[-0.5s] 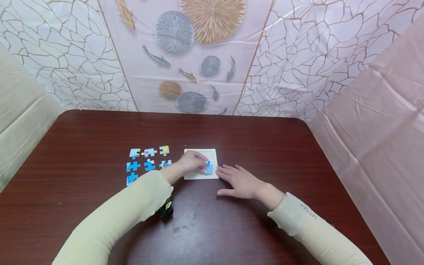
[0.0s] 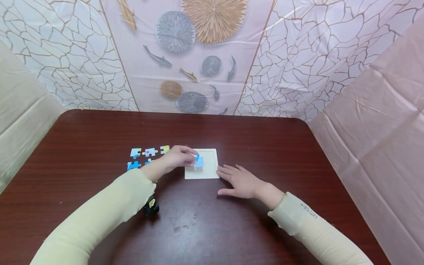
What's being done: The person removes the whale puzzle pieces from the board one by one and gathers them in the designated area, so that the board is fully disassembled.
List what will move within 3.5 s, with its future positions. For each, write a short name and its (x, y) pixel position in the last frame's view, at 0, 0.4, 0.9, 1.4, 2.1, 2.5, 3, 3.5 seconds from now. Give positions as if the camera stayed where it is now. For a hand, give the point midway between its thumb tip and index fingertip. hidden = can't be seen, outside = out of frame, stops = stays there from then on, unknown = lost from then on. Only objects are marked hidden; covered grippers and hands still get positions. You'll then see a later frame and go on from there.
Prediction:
light blue corner puzzle piece: (199, 161) (189, 159) (178, 161) (172, 168) (169, 176) stops
left hand: (201, 157) (191, 154) (181, 156) (175, 163) (172, 170) (172, 170) (173, 167) (173, 165)

